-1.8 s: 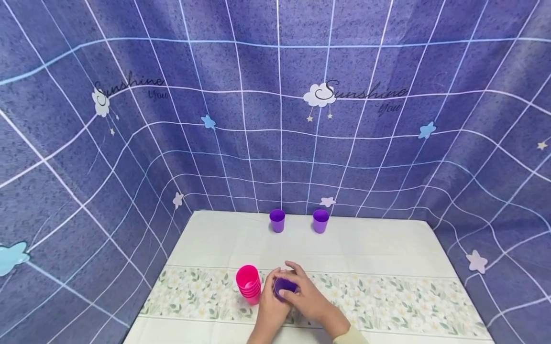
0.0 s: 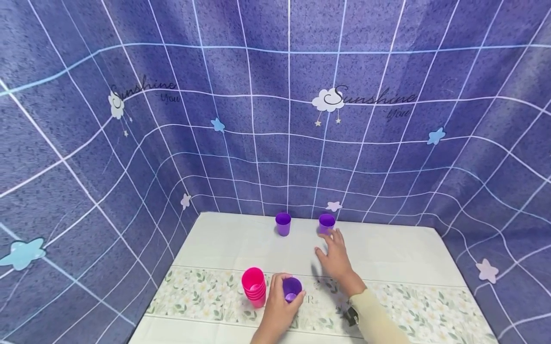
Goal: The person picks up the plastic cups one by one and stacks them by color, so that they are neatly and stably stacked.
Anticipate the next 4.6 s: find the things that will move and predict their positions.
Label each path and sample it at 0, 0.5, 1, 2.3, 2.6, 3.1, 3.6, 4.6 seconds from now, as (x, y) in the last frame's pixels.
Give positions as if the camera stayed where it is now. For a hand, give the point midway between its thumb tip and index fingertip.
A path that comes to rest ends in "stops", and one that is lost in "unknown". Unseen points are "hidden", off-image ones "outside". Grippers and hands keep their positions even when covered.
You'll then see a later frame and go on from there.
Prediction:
purple plastic cup: (326, 224) (326, 224) (326, 226) (323, 236) (322, 238) (322, 241) (316, 245) (301, 263)
right hand: (312, 241) (317, 232) (320, 234) (319, 236) (318, 238) (313, 242) (307, 246) (305, 255)

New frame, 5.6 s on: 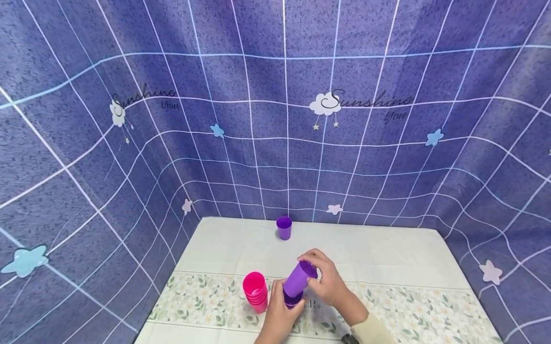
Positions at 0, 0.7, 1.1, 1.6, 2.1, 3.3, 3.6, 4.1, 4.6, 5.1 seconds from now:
purple plastic cup: (300, 278) (298, 286) (296, 288) (294, 289) (292, 290) stops
right hand: (298, 269) (291, 279) (287, 285) (281, 288) (278, 292) (279, 292) (279, 289) (288, 266) (289, 247) (282, 234)

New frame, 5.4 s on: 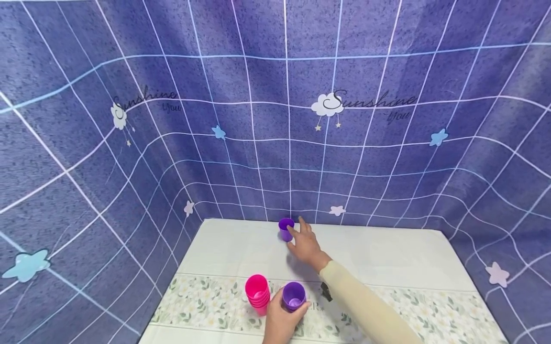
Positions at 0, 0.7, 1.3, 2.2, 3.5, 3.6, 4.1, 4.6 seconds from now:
purple plastic cup: (286, 229) (290, 234) (297, 238) (305, 252) (298, 285) (298, 287) (296, 291) (299, 287)
right hand: (283, 235) (288, 247) (289, 236) (295, 244) (282, 279) (281, 283) (277, 293) (282, 289)

